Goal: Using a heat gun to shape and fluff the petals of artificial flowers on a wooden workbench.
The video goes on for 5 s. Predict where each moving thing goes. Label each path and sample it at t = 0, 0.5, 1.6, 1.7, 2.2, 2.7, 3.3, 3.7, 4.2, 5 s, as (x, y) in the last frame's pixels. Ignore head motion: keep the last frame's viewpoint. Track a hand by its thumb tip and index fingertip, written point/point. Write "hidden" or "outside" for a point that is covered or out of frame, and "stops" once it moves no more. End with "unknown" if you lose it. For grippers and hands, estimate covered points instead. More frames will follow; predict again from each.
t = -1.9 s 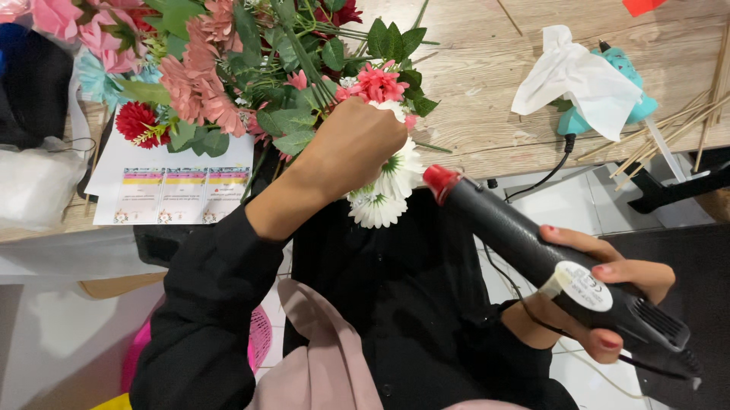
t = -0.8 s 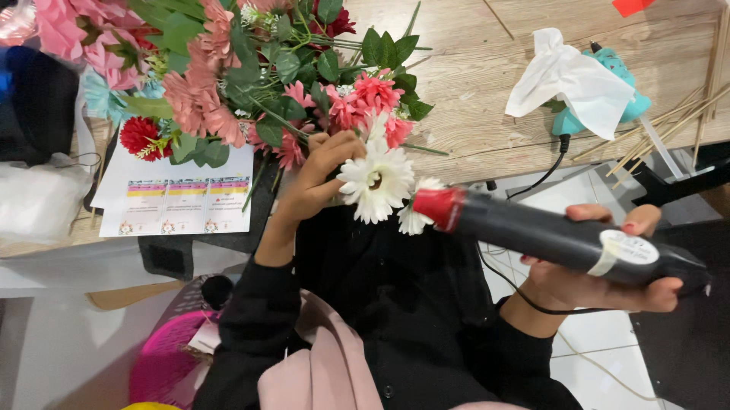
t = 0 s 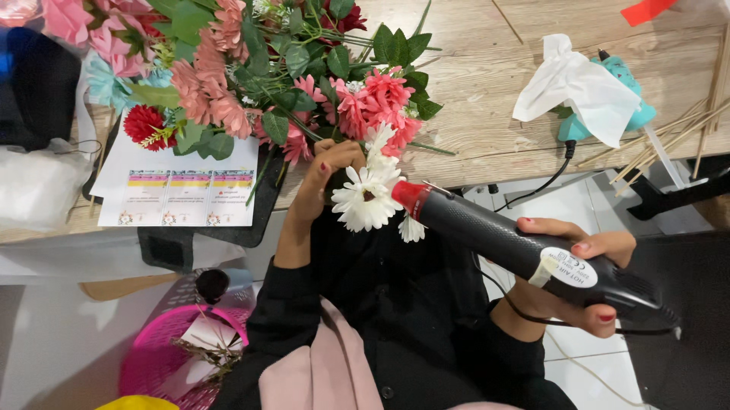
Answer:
black heat gun with red nozzle: (530, 253) (525, 256) (524, 274) (516, 277) (528, 256) (564, 194) (478, 99) (471, 84) stops
left hand: (322, 158)/(354, 180) (326, 158)/(362, 171) (324, 155)/(359, 166) (324, 155)/(359, 167) (323, 158)/(358, 167) (321, 156)/(357, 167) (333, 165)/(356, 186) (350, 137)/(368, 160) (324, 155)/(358, 179) (321, 151)/(358, 176)
right hand: (611, 313)/(580, 251) (620, 321)/(588, 258) (602, 339)/(570, 272) (588, 337)/(556, 274) (602, 308)/(577, 250) (661, 243)/(619, 202) (456, 147)/(464, 120) (467, 147)/(450, 105) (481, 171)/(498, 117) (414, 273)/(432, 210)

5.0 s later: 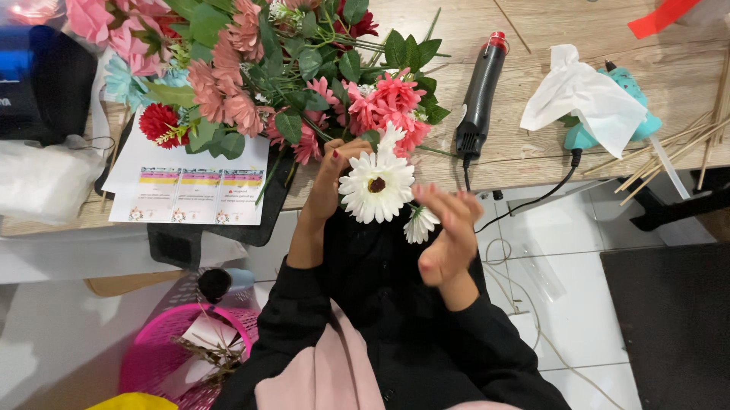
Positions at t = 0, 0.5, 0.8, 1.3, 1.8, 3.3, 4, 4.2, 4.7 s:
left hand: (329, 153)/(364, 179) (340, 153)/(372, 179) (338, 157)/(373, 166) (338, 157)/(376, 162) (336, 156)/(364, 183) (337, 156)/(379, 172) stops
right hand: (419, 275)/(437, 214) (390, 254)/(406, 196) (394, 247)/(413, 173) (392, 246)/(411, 173) (398, 262)/(416, 206) (365, 255)/(358, 235) (425, 191)/(437, 167) (414, 188)/(419, 168) (409, 171)/(413, 177)

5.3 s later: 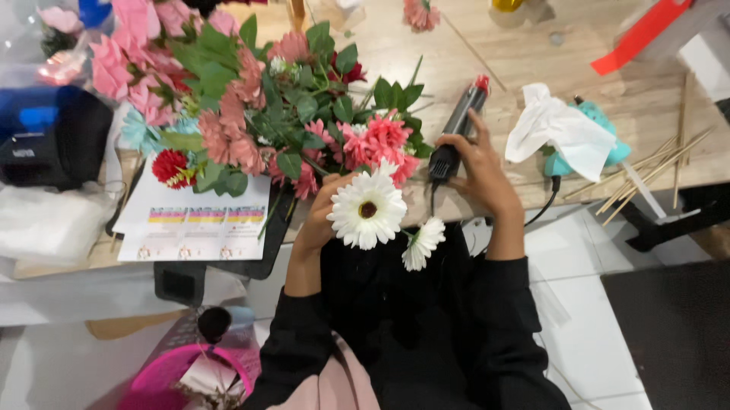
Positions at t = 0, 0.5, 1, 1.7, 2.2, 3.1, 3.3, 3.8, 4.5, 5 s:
black heat gun with red nozzle: (459, 126) (514, 146) (546, 180) (550, 225) (519, 238) (518, 238) (519, 237) (523, 238) (523, 179) (459, 146)
left hand: (348, 206)/(372, 201) (352, 202)/(371, 187) (355, 205)/(370, 181) (360, 208)/(367, 172) (376, 214)/(376, 203) (374, 222)/(362, 218) (374, 221)/(362, 217) (373, 222)/(360, 218) (359, 217)/(345, 219) (357, 217)/(352, 212)
right hand: (449, 183)/(439, 144) (573, 181)/(554, 154) (618, 228)/(589, 188) (640, 272)/(602, 224) (593, 277)/(561, 234) (591, 270)/(551, 228) (593, 268)/(553, 226) (600, 264)/(557, 227) (582, 208)/(562, 177) (435, 197)/(442, 162)

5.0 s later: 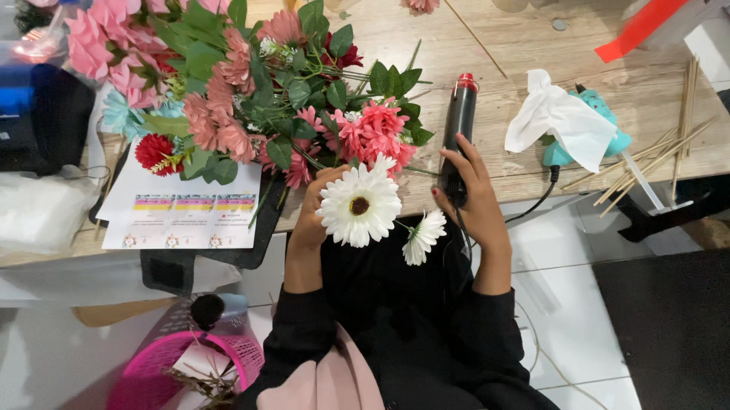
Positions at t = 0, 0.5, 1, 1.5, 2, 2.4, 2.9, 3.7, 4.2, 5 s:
white artificial daisy stem: (360, 205) (360, 204) (358, 199) (357, 201) (359, 202) (359, 202) (361, 203) (363, 203) (373, 197) (367, 201)
left hand: (353, 207)/(347, 201) (346, 208)/(351, 193) (344, 205)/(355, 184) (346, 201)/(355, 176) (345, 201)/(354, 171) (343, 205)/(354, 171) (345, 206)/(356, 178) (348, 207)/(358, 185) (355, 205)/(363, 190) (369, 213)/(374, 198)
right hand: (433, 187)/(441, 150) (490, 219)/(456, 164) (378, 261)/(400, 197) (375, 248)/(392, 179) (405, 257)/(438, 171) (390, 263)/(410, 176) (411, 272)/(447, 195) (432, 271)/(440, 201) (350, 275)/(348, 245) (372, 244)/(365, 196)

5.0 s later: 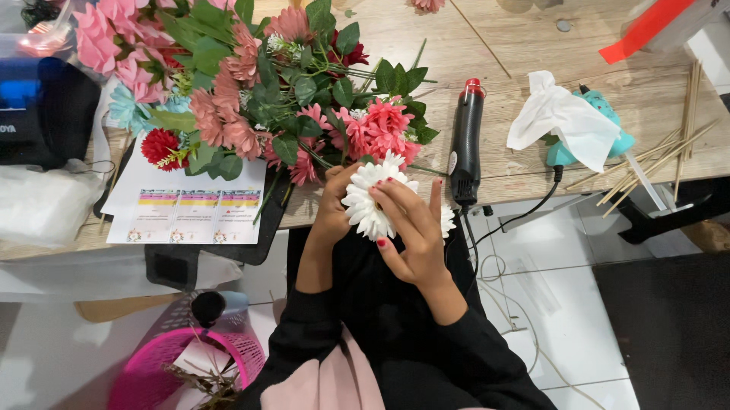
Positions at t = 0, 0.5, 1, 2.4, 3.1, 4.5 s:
black heat gun with red nozzle: (467, 140) (467, 140) (467, 140) (467, 140) (467, 140) (533, 175)
white artificial daisy stem: (372, 196) (371, 201) (378, 204) (382, 206) (357, 200) (404, 190)
left hand: (374, 207)/(379, 194) (377, 211)/(371, 196) (377, 211)/(376, 199) (378, 213)/(377, 204) (372, 215)/(375, 195) (404, 196)/(402, 197)
right hand: (377, 238)/(371, 190) (376, 231)/(370, 198) (393, 216)/(393, 205) (397, 220)/(401, 218) (487, 174)/(479, 154) (605, 210)/(576, 183)

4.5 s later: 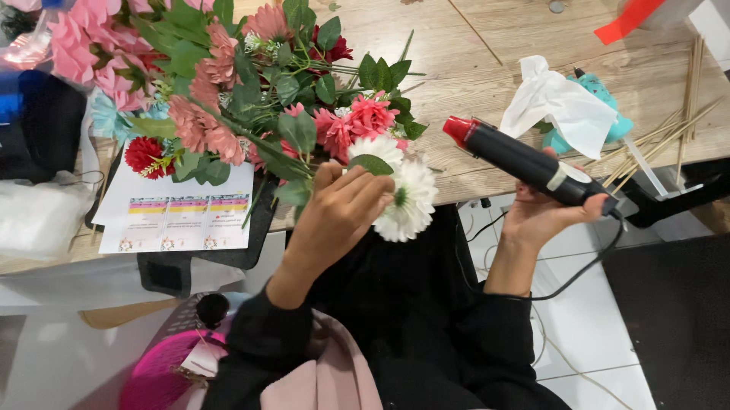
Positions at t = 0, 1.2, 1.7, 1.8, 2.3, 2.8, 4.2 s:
black heat gun with red nozzle: (527, 164) (513, 233) (506, 230) (514, 222) (521, 218) (516, 202) (487, 212)
white artificial daisy stem: (390, 186) (360, 149) (358, 149) (358, 149) (355, 145) (355, 184) (345, 194)
left hand: (390, 192)/(388, 193) (370, 165)/(404, 159) (369, 162)/(403, 151) (366, 165)/(397, 157) (356, 160)/(396, 149) (334, 195)/(336, 186) (316, 187)/(331, 191)
right hand: (603, 197)/(572, 170) (583, 251)/(551, 218) (566, 252)/(548, 212) (571, 245)/(555, 210) (587, 241)/(562, 209) (618, 219)/(572, 189) (573, 239)/(536, 198)

